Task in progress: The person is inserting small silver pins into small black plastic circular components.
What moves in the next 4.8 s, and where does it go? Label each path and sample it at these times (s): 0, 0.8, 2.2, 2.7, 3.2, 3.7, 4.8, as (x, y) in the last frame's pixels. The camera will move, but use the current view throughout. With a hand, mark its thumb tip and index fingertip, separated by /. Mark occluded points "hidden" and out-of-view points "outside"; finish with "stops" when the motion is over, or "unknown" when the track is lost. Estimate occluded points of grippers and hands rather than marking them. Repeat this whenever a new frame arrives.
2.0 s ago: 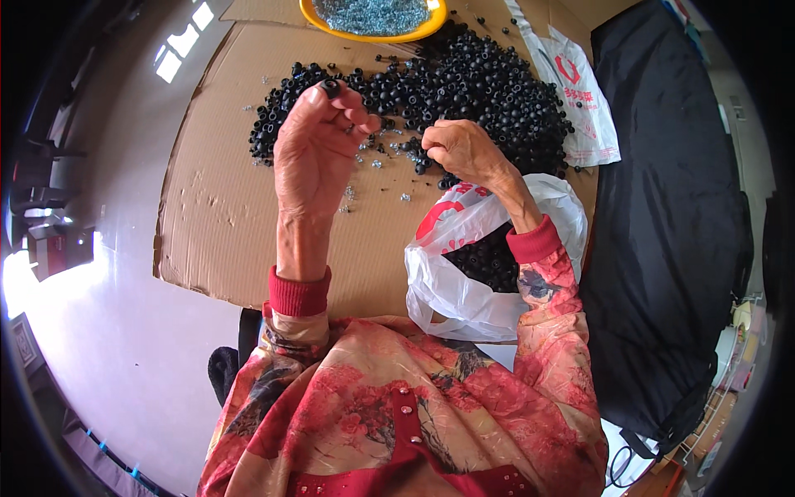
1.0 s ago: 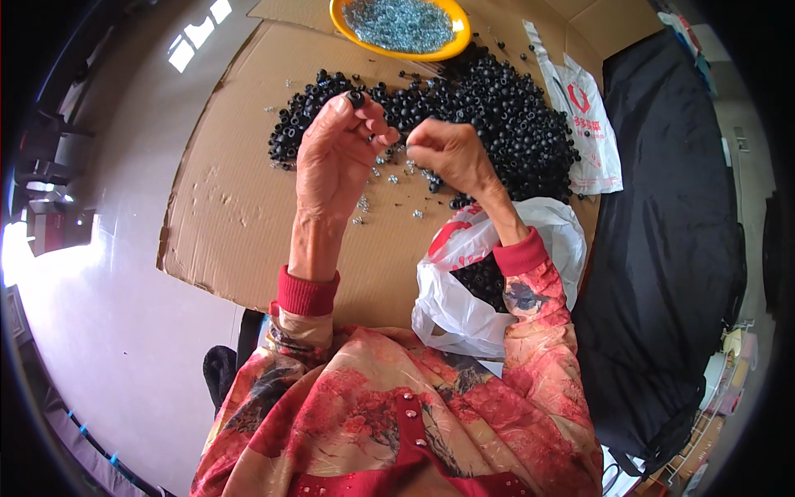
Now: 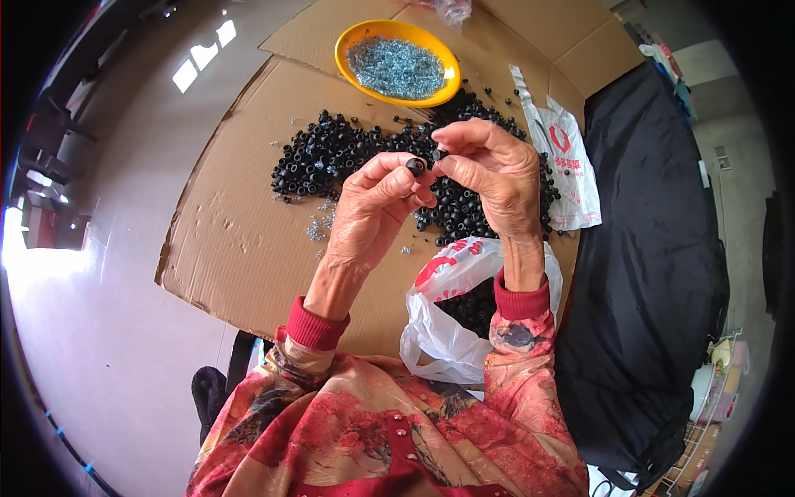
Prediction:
black plastic circular component: (416, 166) (416, 168) (424, 172) (425, 169) (430, 176) (430, 175) (486, 258)
left hand: (403, 171)/(416, 165) (401, 172)/(412, 165) (409, 177)/(419, 166) (408, 174)/(421, 165) (410, 179)/(421, 174) (410, 181)/(417, 175) (359, 152)/(377, 147)
right hand: (446, 162)/(443, 141) (447, 162)/(445, 147) (435, 171)/(442, 164) (435, 186)/(441, 159) (441, 184)/(445, 163) (438, 185)/(444, 163) (490, 266)/(499, 253)

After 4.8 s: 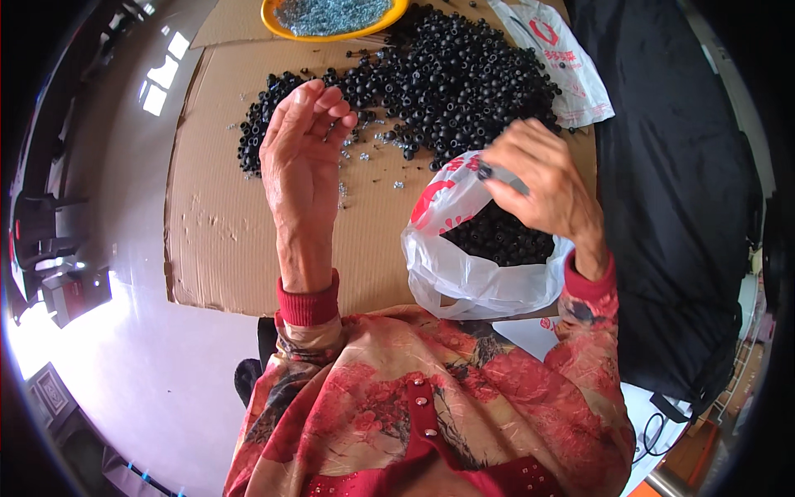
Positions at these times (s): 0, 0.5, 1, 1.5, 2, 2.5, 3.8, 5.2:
black plastic circular component: hidden hidden hidden hidden (399, 85) (374, 94) (317, 98) (349, 94)
left hand: (297, 99)/(318, 87) (290, 100)/(308, 87) (285, 101)/(301, 91) (297, 96)/(310, 88) (382, 104)/(387, 94) (364, 108)/(357, 88) (304, 105)/(317, 91) (334, 100)/(351, 89)
right hand: (491, 182)/(497, 163) (571, 29)/outside (407, 118)/(404, 113) (397, 120)/(401, 117) (411, 85)/(394, 77) (384, 101)/(374, 82) (374, 95)/(363, 76) (366, 83)/(357, 78)

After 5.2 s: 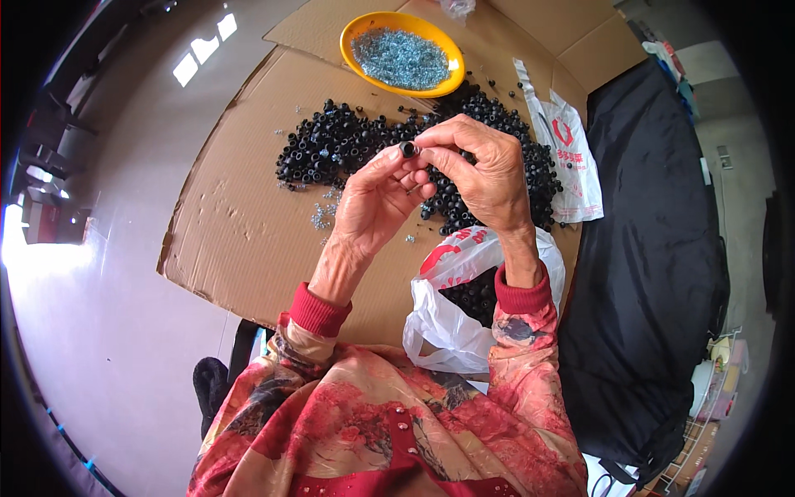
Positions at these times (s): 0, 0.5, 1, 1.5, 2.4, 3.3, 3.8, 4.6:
black plastic circular component: (407, 149) (413, 151) (396, 151) (379, 136) (400, 142) (422, 151) (425, 153) (429, 157)
small black plastic insert: hidden hidden hidden hidden (448, 138) (441, 142) (434, 150) (438, 151)
left hand: (394, 150)/(411, 146) (402, 152)/(414, 150) (383, 151)/(397, 147) (365, 138)/(380, 133) (382, 144)/(405, 143) (405, 154)/(423, 145) (412, 159)/(421, 148) (414, 161)/(426, 153)
right hand: (431, 147)/(426, 141) (424, 154)/(424, 146) (413, 153)/(411, 131) (433, 152)/(432, 148) (456, 137)/(443, 132) (449, 143)/(444, 130) (440, 151)/(442, 141) (444, 151)/(443, 141)

